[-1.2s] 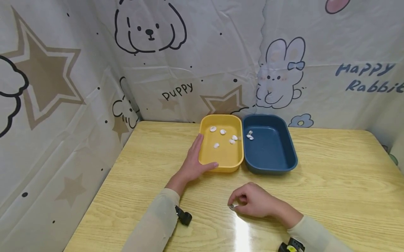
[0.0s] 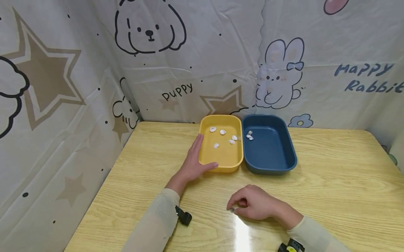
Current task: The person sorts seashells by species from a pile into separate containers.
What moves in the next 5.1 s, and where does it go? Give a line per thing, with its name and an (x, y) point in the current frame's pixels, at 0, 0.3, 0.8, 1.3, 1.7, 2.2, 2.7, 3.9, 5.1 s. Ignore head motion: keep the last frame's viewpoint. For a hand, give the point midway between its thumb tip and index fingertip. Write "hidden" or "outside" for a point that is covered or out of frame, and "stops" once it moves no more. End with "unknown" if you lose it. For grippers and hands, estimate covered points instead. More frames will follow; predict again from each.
small gray seashell: (232, 209) (233, 207) (235, 210) (239, 196) (242, 189) (250, 189) (250, 192) (260, 157) (257, 146)
right hand: (230, 209) (231, 207) (234, 208) (239, 195) (241, 189) (246, 190) (248, 191) (259, 159) (256, 138)

